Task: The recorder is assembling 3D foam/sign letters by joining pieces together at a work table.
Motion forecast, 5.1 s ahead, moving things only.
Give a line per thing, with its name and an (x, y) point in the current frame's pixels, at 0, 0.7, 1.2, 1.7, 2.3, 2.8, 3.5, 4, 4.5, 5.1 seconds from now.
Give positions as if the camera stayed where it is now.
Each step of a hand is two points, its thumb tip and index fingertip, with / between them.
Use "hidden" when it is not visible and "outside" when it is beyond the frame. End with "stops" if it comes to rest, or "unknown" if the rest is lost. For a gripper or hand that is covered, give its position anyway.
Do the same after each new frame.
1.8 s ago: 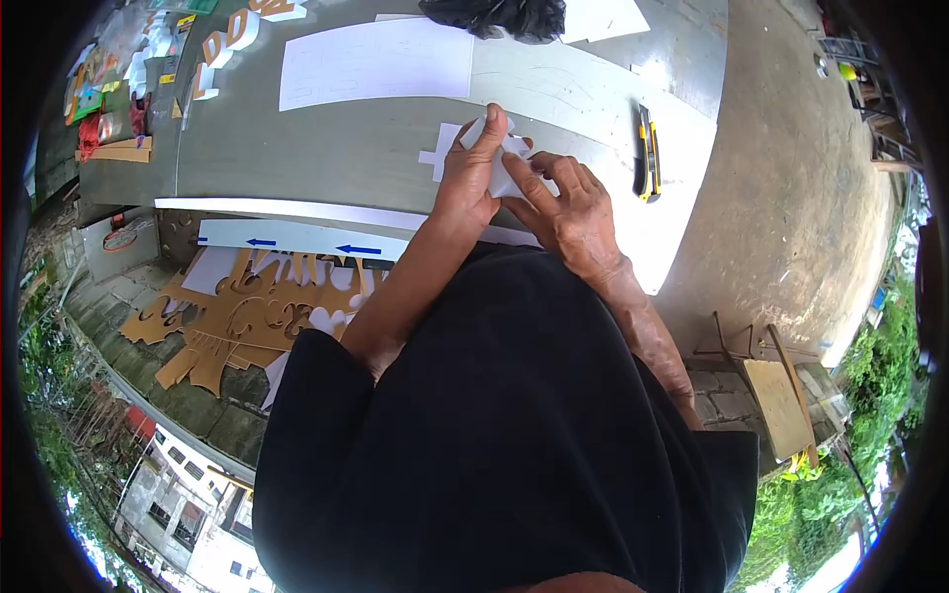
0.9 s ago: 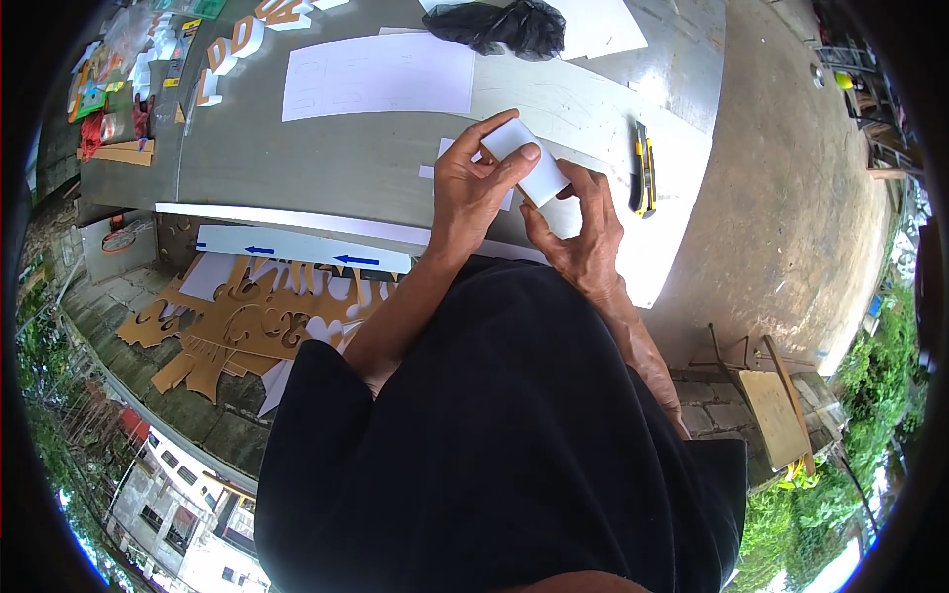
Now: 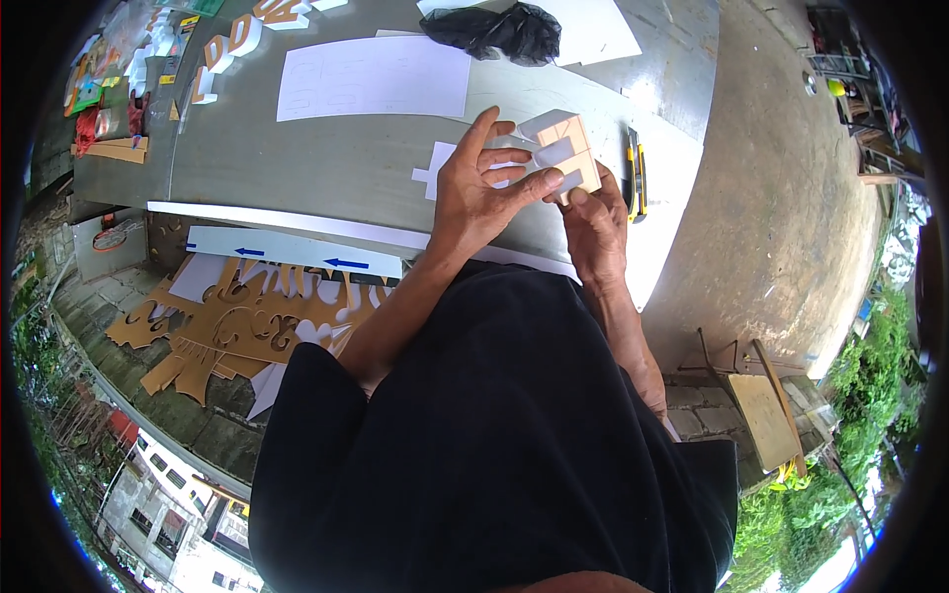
hollow letter E with brown face and white sides: (562, 154) (543, 158) (541, 159) (533, 158) (534, 165) (527, 167) (528, 175) (552, 181) (551, 174) (541, 179)
left hand: (556, 178)/(497, 115) (549, 167)/(516, 120) (535, 154)/(512, 124) (531, 148)/(512, 126) (512, 154)/(508, 145) (492, 152)/(503, 156) (491, 162)/(505, 164) (525, 175)/(515, 164) (519, 164)/(515, 165) (505, 168)/(506, 157)
right hand: (576, 193)/(574, 159) (556, 195)/(558, 167) (553, 196)/(557, 167) (551, 190)/(550, 167) (555, 192)/(553, 171) (566, 189)/(556, 176) (571, 190)/(562, 184) (584, 194)/(571, 190) (584, 190)/(571, 188) (588, 187)/(565, 180)

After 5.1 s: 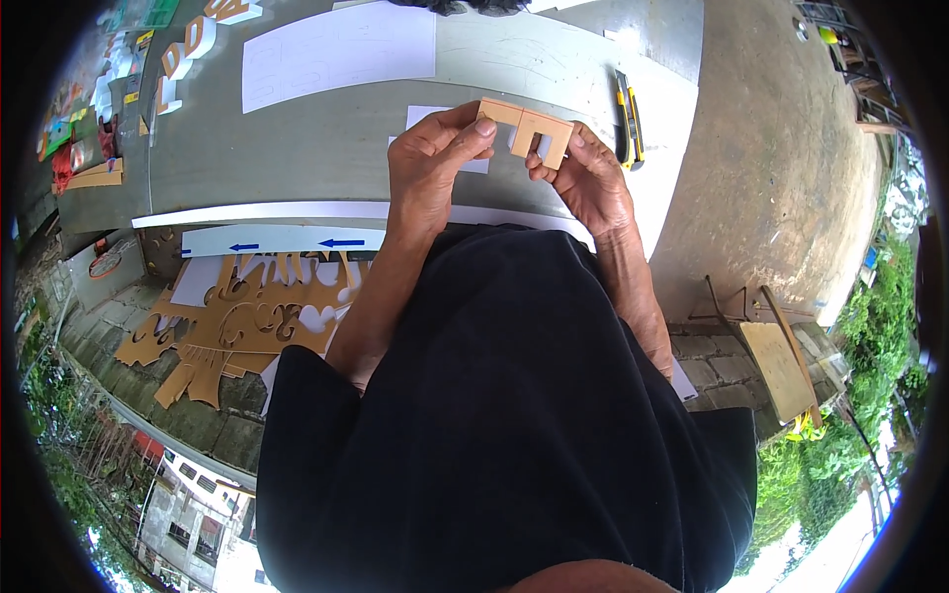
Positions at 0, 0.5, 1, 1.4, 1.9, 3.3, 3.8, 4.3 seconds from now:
hollow letter E with brown face and white sides: (525, 132) (538, 129) (517, 163) (504, 161) (484, 173) (481, 174) (482, 172) (492, 170)
flat white foam letter E backing: hidden hidden (525, 153) (514, 152) (558, 163) (499, 169) (501, 168) (507, 165)
left hand: (483, 124)/(484, 113) (510, 160)/(477, 89) (454, 144)/(499, 124) (447, 125)/(485, 110) (451, 121)/(501, 130) (473, 148)/(502, 120) (486, 157)/(507, 120) (486, 134)/(514, 116)
right hand: (577, 136)/(552, 131) (565, 160)/(576, 106) (551, 205)/(553, 179) (530, 209)/(535, 168) (599, 139)/(589, 130) (510, 227)/(516, 183) (514, 221)/(514, 195) (516, 213)/(515, 188)

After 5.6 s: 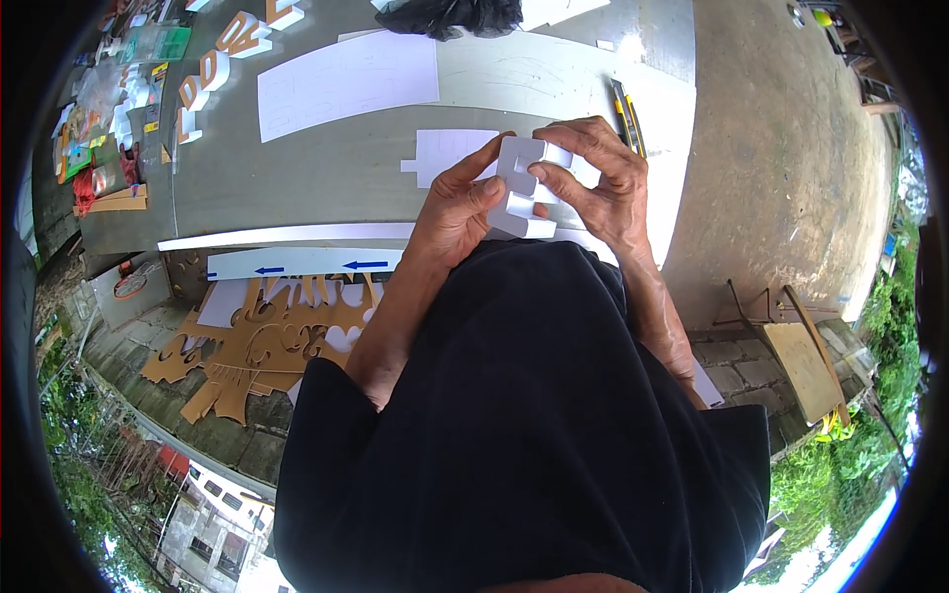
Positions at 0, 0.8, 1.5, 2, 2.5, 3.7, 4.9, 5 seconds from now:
hollow letter E with brown face and white sides: (525, 187) (533, 187) (519, 223) (526, 202) (538, 188) (519, 231) (538, 180) (539, 182)
flat white foam letter E backing: (515, 187) (533, 187) (518, 224) (523, 214) (536, 215) (533, 236) (540, 182) (542, 182)
left hand: (496, 181)/(508, 138) (515, 186)/(509, 138) (504, 216)/(513, 181) (512, 217)/(509, 172) (523, 228)/(518, 177) (519, 225)/(524, 186) (512, 211)/(508, 184) (512, 210)/(508, 186)
right hand: (533, 177)/(538, 138) (551, 179)/(552, 144) (557, 201)/(548, 186) (564, 203)/(555, 164) (554, 217)/(555, 157) (552, 217)/(538, 183) (569, 167)/(563, 153) (567, 170)/(564, 154)

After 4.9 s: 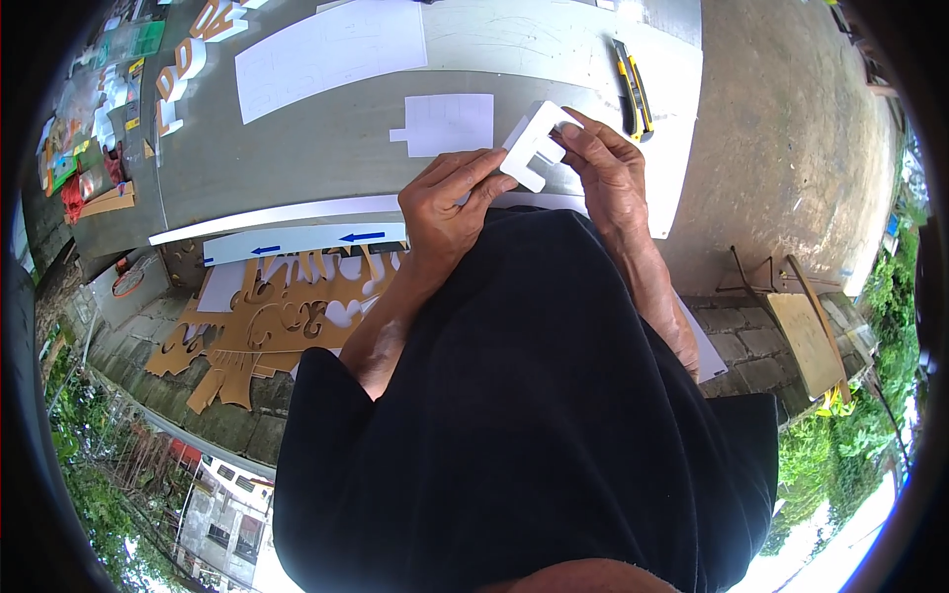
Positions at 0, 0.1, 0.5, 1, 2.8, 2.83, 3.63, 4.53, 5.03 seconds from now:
hollow letter E with brown face and white sides: (537, 145) (538, 147) (537, 140) (520, 151) (509, 142) (508, 142) (522, 154) stops
left hand: (510, 178)/(505, 150) (510, 178)/(504, 152) (514, 169)/(500, 131) (520, 146)/(531, 125) (483, 118)/(508, 108) (485, 119)/(510, 109) (498, 130)/(524, 127) (505, 135)/(529, 128) (518, 146)/(534, 142)
right hand: (571, 131)/(563, 116) (568, 134)/(564, 117) (567, 129)/(565, 114) (544, 136)/(541, 117) (584, 119)/(575, 132) (575, 122)/(570, 134) (546, 148)/(552, 120) stops

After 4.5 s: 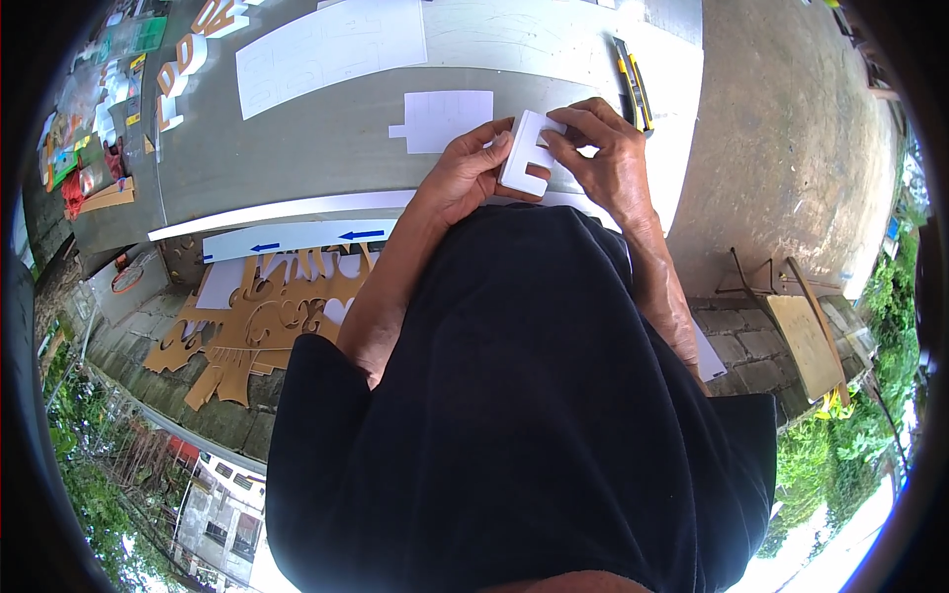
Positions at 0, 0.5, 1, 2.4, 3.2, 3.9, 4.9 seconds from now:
hollow letter E with brown face and white sides: (526, 153) (525, 155) (522, 150) (530, 149) (532, 148) (530, 149) (543, 196)
flat white foam letter E backing: (532, 153) (528, 155) (526, 152) (536, 149) (538, 148) (534, 149) (550, 203)
left hand: (505, 132)/(529, 125) (518, 142)/(534, 138) (506, 140)/(531, 120) (500, 136)/(526, 112) (505, 137)/(528, 118) (530, 146)/(538, 123) (559, 205)/(568, 176)
right hand: (550, 137)/(553, 117) (549, 138)/(551, 118) (539, 179)/(546, 142) (549, 171)/(548, 140) (554, 168)/(553, 138) (548, 168)/(546, 138) (594, 219)/(559, 158)

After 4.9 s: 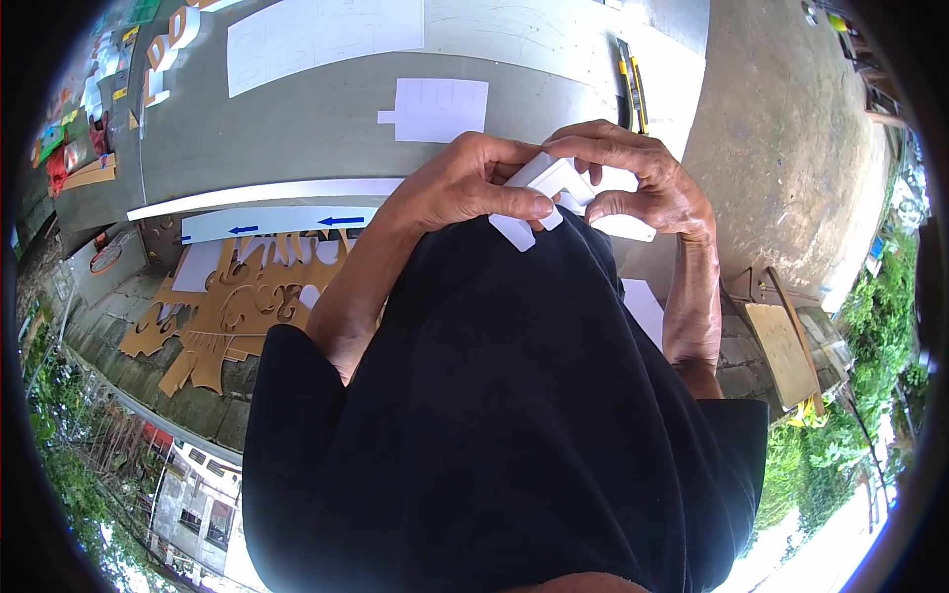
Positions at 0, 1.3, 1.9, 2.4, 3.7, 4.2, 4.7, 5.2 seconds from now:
hollow letter E with brown face and white sides: (534, 194) (503, 149) (518, 167) (517, 145) (502, 130) (523, 148) (542, 145) (515, 145)
flat white foam letter E backing: (540, 202) (502, 194) hidden hidden hidden hidden hidden hidden
left hand: (550, 204)/(559, 175) (478, 195)/(521, 120) (488, 200)/(521, 76) (463, 83)/(513, 116) (495, 133)/(496, 107) (522, 167)/(491, 75) (546, 184)/(509, 94) (500, 150)/(492, 99)
right hand: (584, 221)/(553, 156) (518, 212)/(563, 137) (536, 192)/(561, 131) (551, 175)/(536, 138) (552, 137)/(539, 119) (580, 123)/(561, 97) (585, 148)/(576, 104) (582, 126)/(565, 101)

